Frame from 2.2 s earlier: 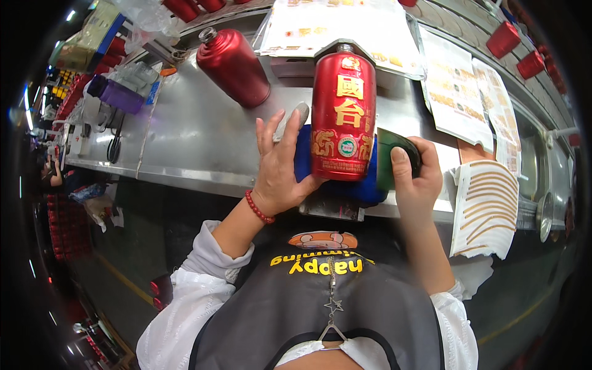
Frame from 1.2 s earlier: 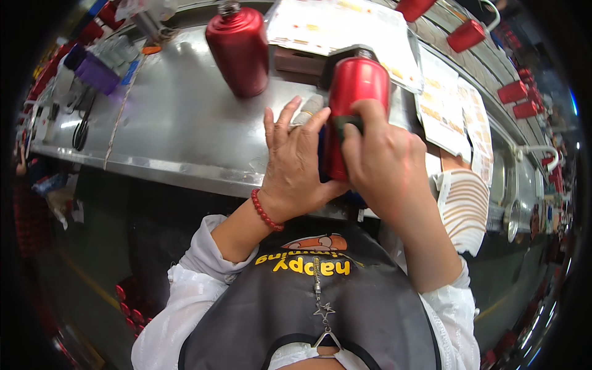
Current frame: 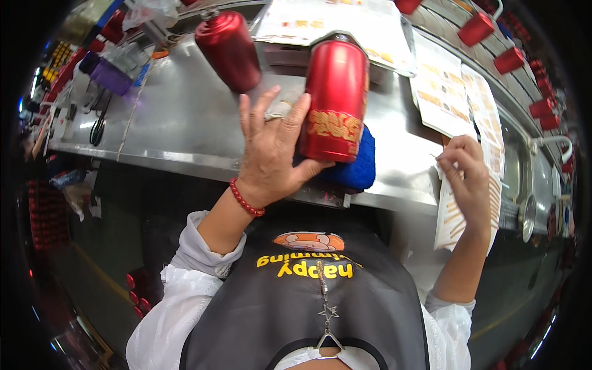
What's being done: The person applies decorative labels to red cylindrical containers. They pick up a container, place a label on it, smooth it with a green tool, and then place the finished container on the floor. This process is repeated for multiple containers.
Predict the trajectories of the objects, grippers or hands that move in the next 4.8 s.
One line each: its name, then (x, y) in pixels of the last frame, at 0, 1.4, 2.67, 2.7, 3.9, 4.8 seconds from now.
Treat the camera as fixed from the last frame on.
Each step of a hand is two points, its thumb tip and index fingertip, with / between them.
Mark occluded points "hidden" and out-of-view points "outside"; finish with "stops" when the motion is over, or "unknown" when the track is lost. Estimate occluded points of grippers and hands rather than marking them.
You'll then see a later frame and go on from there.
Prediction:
thin gold strip decal: hidden (335, 156) (334, 159) (334, 158) (345, 161) (347, 163)
left hand: (333, 163)/(308, 95) (319, 147)/(295, 126) (305, 177)/(318, 169) (305, 176)/(318, 170) (306, 174)/(316, 178) (308, 170)/(321, 177)
right hand: (441, 162)/(444, 161) (348, 160)/(360, 161) (348, 162)/(359, 160) (349, 163)/(359, 161) (368, 168)/(379, 170) (368, 168)/(382, 170)

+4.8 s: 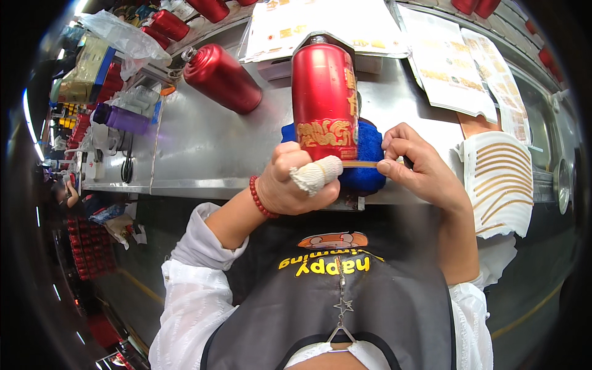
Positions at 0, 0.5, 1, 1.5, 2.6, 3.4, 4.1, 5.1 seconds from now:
left hand: (321, 178)/(333, 184) (318, 181)/(330, 184) (322, 181)/(330, 184) (310, 175)/(324, 171) (317, 184)/(325, 188) (322, 158)/(301, 134) (326, 177)/(337, 184) (319, 180)/(328, 184)
right hand: (379, 167)/(396, 167) (379, 168)/(394, 167) (380, 167)/(396, 166) (380, 166)/(395, 164) (386, 165)/(403, 163) (395, 164)/(408, 162) (387, 162)/(401, 162) (378, 165)/(395, 162)

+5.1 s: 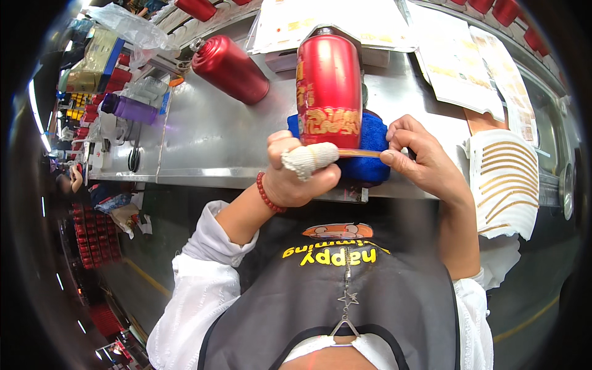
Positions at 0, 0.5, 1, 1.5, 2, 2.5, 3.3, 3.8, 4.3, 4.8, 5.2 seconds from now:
thin gold strip decal: (356, 153) (356, 152) (361, 151) (353, 152) (344, 153) (347, 153) (333, 152) (346, 154) stops
left hand: (324, 170)/(332, 174) (326, 170)/(335, 174) (328, 171)/(337, 174) (340, 173)/(354, 174) (329, 166)/(313, 125) (323, 164)/(321, 133) (335, 158)/(299, 104) (342, 151)/(297, 95) (336, 145)/(299, 97) (332, 178)/(344, 155) (323, 174)/(332, 160)
right hand: (383, 157)/(400, 155) (380, 157)/(397, 155) (376, 154)/(393, 153) (375, 153)/(390, 151) (375, 155)/(387, 152) (379, 155)/(391, 153) (380, 153)/(384, 143) (373, 177)/(358, 149) (373, 178)/(355, 150) (372, 178)/(355, 150) (374, 180)/(364, 144)

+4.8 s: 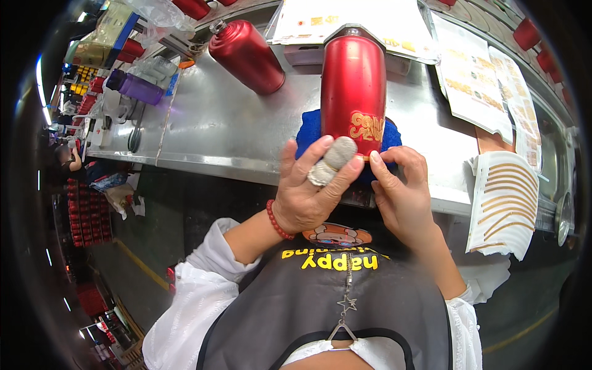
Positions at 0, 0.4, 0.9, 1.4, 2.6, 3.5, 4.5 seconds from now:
thin gold strip decal: (362, 158) (360, 156) (356, 155) hidden (354, 164) (353, 163) (349, 163)
left hand: (342, 180)/(358, 159) (333, 176)/(346, 163) (320, 171)/(329, 153) (351, 170)/(373, 169) (355, 165)/(322, 99) (358, 85)/(328, 53) (346, 74)/(336, 56)
right hand: (380, 184)/(370, 155) (382, 187)/(379, 151) (415, 160)/(416, 135) (502, 144)/(493, 129) (500, 80)/(505, 80) (375, 55)/(375, 40) (368, 111)/(371, 72)

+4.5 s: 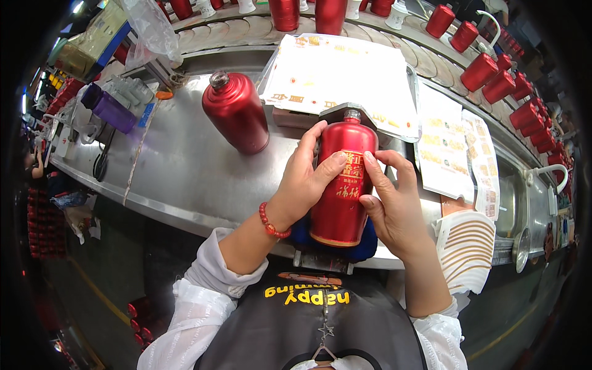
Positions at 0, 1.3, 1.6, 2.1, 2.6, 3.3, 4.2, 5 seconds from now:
red bottle with gold lettering: (342, 182) (343, 181) (342, 181) (344, 179) (341, 186) (334, 191) (150, 306) hidden
plain red bottle: (236, 113) (236, 113) (236, 113) (236, 113) (236, 113) (236, 113) (236, 113) (255, 79)
green scraper: hidden (389, 167) (332, 205) (357, 220) (334, 162) (445, 156) (441, 115) hidden
left hand: (341, 157)/(327, 127) (344, 175)/(318, 126) (320, 178)/(305, 128) (323, 230)/(334, 164) (307, 131)/(318, 119) (305, 127)/(309, 126) (146, 304)/(148, 311) (149, 234)/(144, 223)
right hand: (358, 198)/(364, 158) (381, 171)/(389, 150) (353, 190)/(358, 185) (358, 230)/(363, 220) (337, 144)/(344, 139) (449, 145)/(445, 130) (436, 96)/(437, 89) (260, 29)/(281, 19)

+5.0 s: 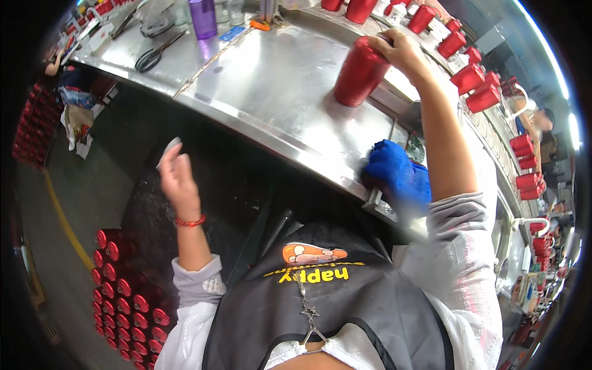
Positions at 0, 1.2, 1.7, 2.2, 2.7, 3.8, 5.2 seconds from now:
plain red bottle: (362, 71) (413, 146) stops
gold two-character decal: hidden hidden hidden (446, 108) (429, 102) (422, 144) (423, 143)
left hand: (181, 156)/(177, 144) (422, 114)/(414, 115) (419, 113)/(412, 115) (414, 115)/(407, 114) (415, 115)/(411, 118) (418, 131)/(402, 110) (424, 143)/(403, 111)
right hand: (367, 38)/(376, 38) (456, 140)/(445, 133) (448, 110)/(449, 110) (451, 96)/(455, 96) (434, 95)/(436, 93) (430, 123)/(436, 126) (428, 121)/(436, 124)

